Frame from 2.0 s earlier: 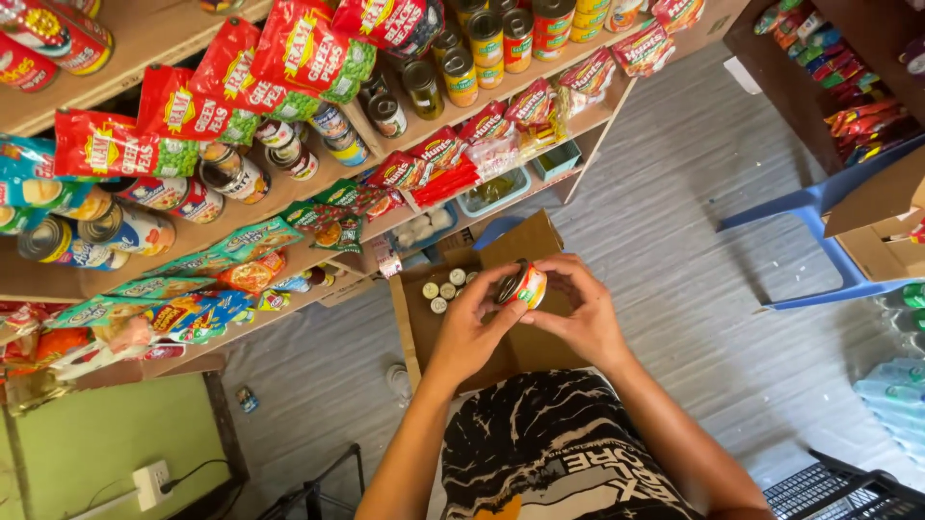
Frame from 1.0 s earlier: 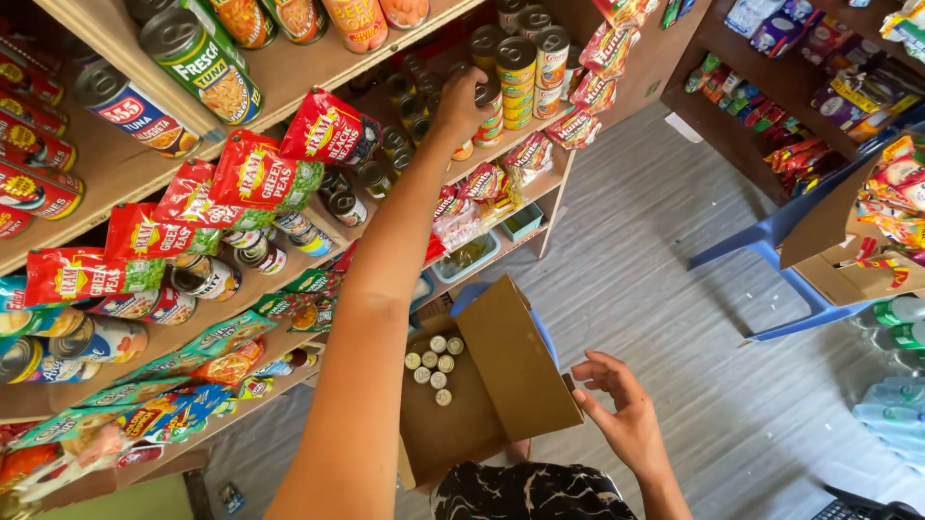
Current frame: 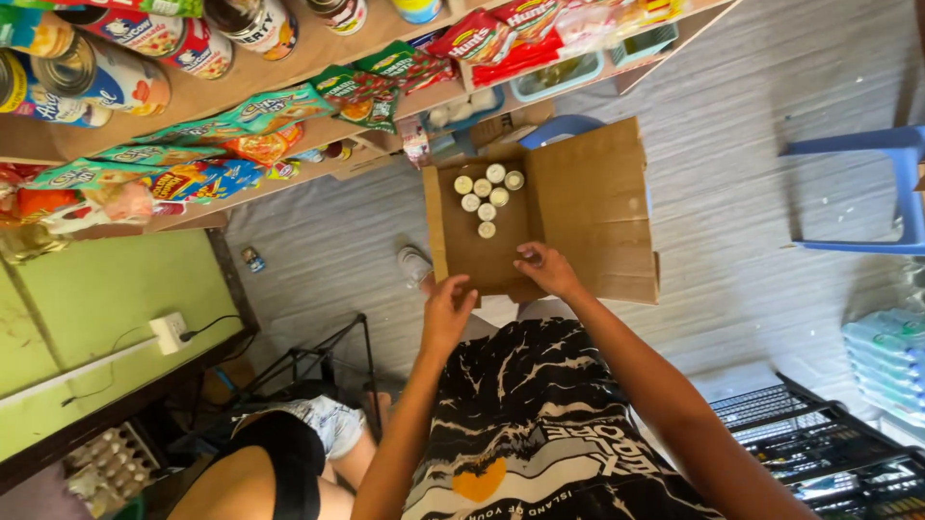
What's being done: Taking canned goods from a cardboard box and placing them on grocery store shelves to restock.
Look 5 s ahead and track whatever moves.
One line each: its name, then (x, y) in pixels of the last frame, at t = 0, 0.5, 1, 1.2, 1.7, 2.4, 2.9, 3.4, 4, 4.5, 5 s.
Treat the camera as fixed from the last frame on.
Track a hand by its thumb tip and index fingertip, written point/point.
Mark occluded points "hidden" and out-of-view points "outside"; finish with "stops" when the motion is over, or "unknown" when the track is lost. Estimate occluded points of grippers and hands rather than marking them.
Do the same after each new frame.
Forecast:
green Young's Town sardine can: (487, 211) (487, 211) (487, 204) (486, 207) (459, 286) (145, 295) outside hidden hidden hidden hidden
left hand: (474, 292)/(464, 276) (439, 293)/(433, 276) (425, 294)/(419, 280) (423, 293)/(418, 278) (470, 311)/(449, 254) (179, 321)/(108, 259) unknown
right hand: (516, 264)/(520, 250) (484, 235)/(503, 210) (481, 218)/(489, 197) (485, 216)/(497, 197) (480, 282)/(472, 245) (234, 328)/(203, 261) (195, 315)/(172, 272) (210, 304)/(194, 263) (223, 293)/(213, 255) (225, 293)/(216, 254) (284, 283)/(282, 251)

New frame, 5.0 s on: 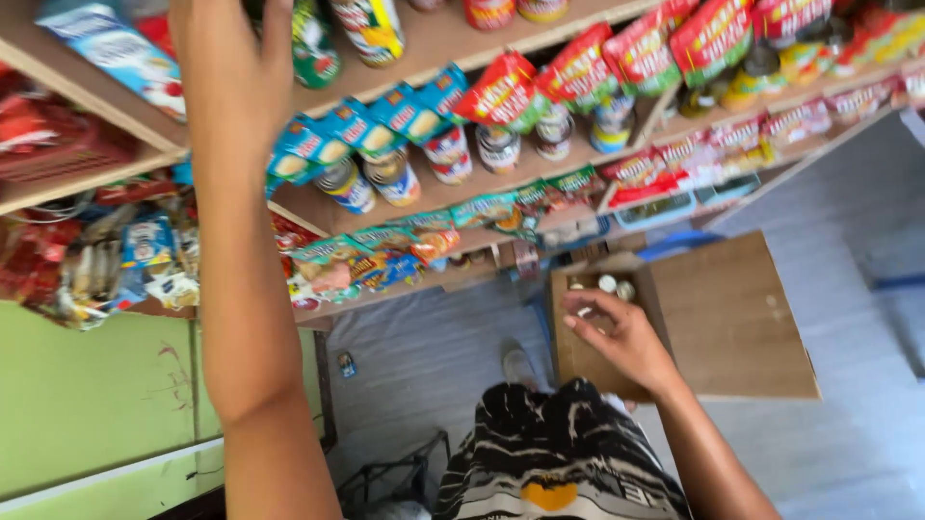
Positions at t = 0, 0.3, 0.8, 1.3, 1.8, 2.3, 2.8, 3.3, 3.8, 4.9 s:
green-yellow Young's Town sardine can: (585, 314) (585, 314) (585, 314) (583, 317) (581, 331) (577, 340) (596, 325) (594, 321) (560, 323) outside
right hand: (571, 325)/(566, 301) (610, 342)/(609, 321) (614, 363)/(619, 352) (571, 324)/(596, 317) (586, 328)/(598, 330) (574, 358)/(577, 327) (598, 323)/(604, 324) (617, 334)/(602, 321) (563, 347)/(562, 315) (538, 330)/(540, 293)

